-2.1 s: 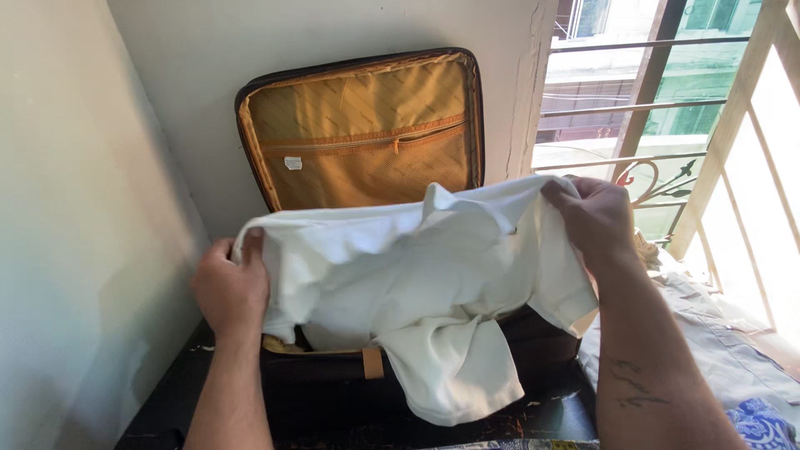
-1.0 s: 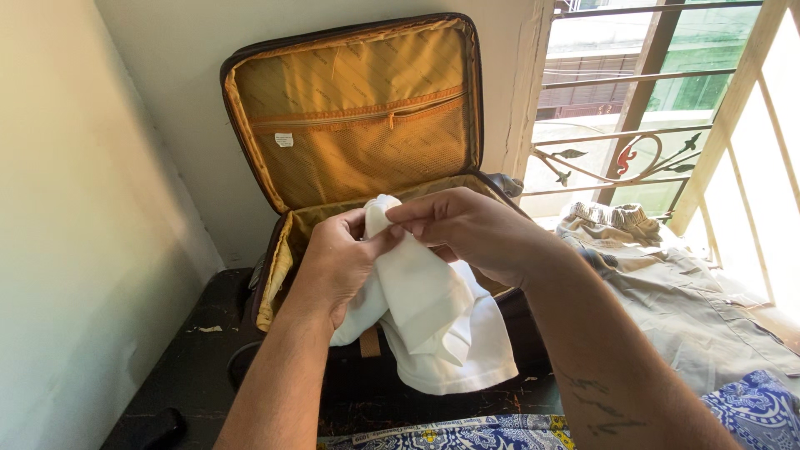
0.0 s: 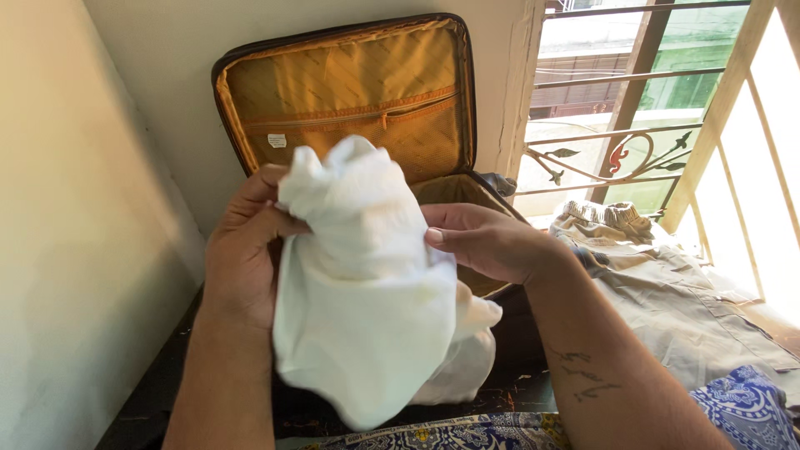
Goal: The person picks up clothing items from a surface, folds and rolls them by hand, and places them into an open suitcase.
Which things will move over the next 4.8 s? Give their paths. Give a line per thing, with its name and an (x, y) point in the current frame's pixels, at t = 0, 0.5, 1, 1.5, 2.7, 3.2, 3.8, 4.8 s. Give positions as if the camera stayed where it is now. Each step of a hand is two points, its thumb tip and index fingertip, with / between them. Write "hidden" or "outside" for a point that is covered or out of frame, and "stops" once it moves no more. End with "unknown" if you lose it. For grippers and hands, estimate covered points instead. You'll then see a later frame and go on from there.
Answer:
white garment: (369, 281) (370, 296) (416, 222) (450, 229) (417, 262) (395, 208) (411, 221) (456, 248)
left hand: (301, 228)/(303, 191) (303, 232)/(309, 222) (255, 161)/(254, 165) (330, 242)/(328, 226) (315, 176)/(343, 160) (327, 175)/(340, 176) (308, 215)/(384, 203) (333, 208)/(363, 202)
right hand: (427, 234)/(401, 219) (426, 252)/(401, 220) (478, 129)/(479, 103) (508, 122)/(500, 104) (405, 172)/(397, 166) (447, 133)/(423, 143) (457, 144)/(439, 141) (485, 135)/(469, 125)

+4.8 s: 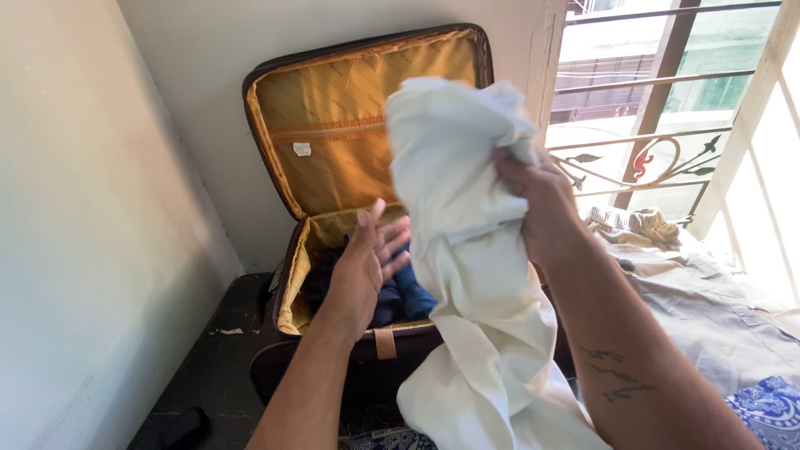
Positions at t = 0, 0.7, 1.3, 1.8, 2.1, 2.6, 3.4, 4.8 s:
white garment: (475, 256) (418, 296) (429, 315) (432, 305) (427, 302) (424, 291) (411, 292) (396, 260)
left hand: (360, 218)/(386, 213) (363, 241)/(368, 229) (336, 222)/(385, 243) (378, 242)/(364, 223) (382, 238)/(348, 200) (389, 260)/(390, 243) (378, 256)/(365, 226) (372, 261)/(368, 226)
right hand: (503, 150)/(487, 140) (431, 230)/(420, 217) (449, 240)/(434, 223) (453, 202)/(403, 236) (422, 228)/(409, 231) (435, 245)/(431, 220) (425, 246)/(420, 225) (430, 231)/(410, 225)

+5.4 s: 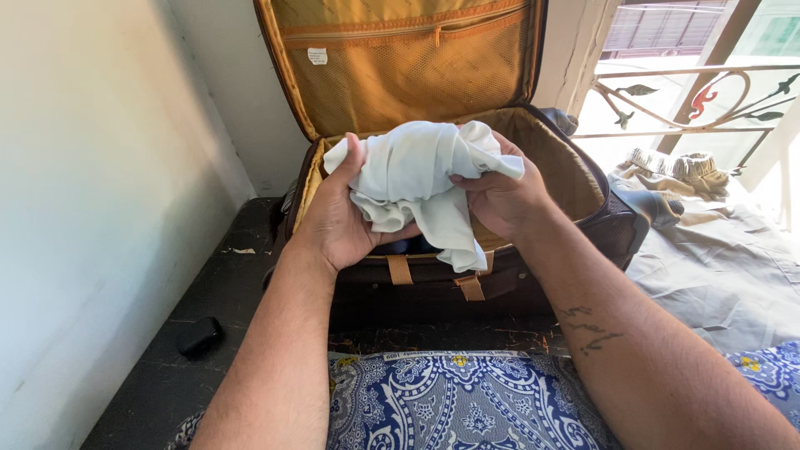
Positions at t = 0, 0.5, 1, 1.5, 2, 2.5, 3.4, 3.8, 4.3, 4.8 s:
white garment: (419, 175) (394, 139) (421, 149) (413, 150) (409, 149) (404, 159) (411, 151) (414, 151) (428, 143) (448, 132)
left hand: (353, 141)/(393, 150) (367, 157)/(353, 120) (404, 181)/(382, 150) (395, 183)/(374, 149) (385, 184)/(365, 145) (381, 186)/(364, 145) (419, 178)/(406, 170) (415, 182)/(395, 169) (432, 203)/(397, 159) (455, 184)/(418, 148)
right hand: (454, 174)/(456, 126) (503, 111)/(429, 123) (459, 153)/(457, 132) (455, 149)/(448, 135) (470, 137)/(452, 131) (438, 170)/(449, 142) (447, 155)/(451, 150) (438, 172)/(468, 149) (451, 157)/(476, 159) (467, 144)/(482, 155)

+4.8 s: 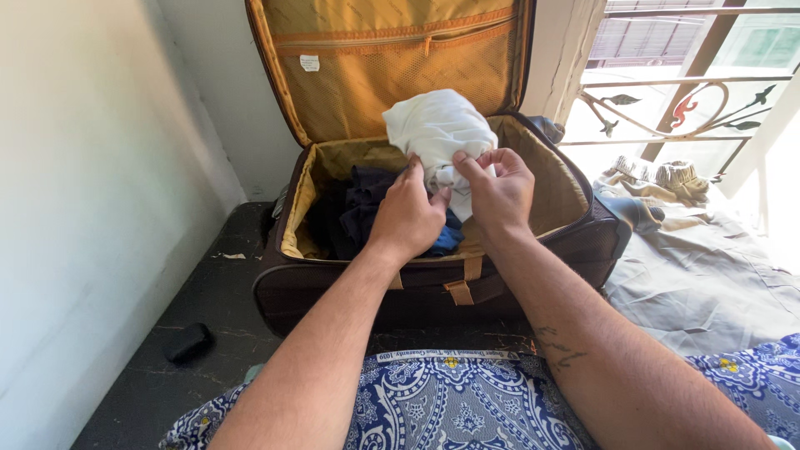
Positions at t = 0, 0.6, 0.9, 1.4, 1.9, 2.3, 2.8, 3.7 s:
white garment: (441, 140) (459, 156) (464, 183) (472, 186) (470, 188) (472, 184) (472, 185) (466, 181)
left hand: (447, 190)/(412, 155) (452, 215)/(429, 173) (456, 239)/(444, 200) (446, 232)/(420, 189) (443, 232)/(414, 188) (440, 231)/(415, 187) (437, 231)/(414, 188) (448, 241)/(416, 187)
right hand: (459, 152)/(474, 163) (467, 171)/(474, 176) (439, 207)/(437, 210) (433, 202)/(434, 211) (428, 201)/(440, 190) (429, 199)/(435, 190) (428, 201)/(423, 198) (429, 205)/(423, 200)

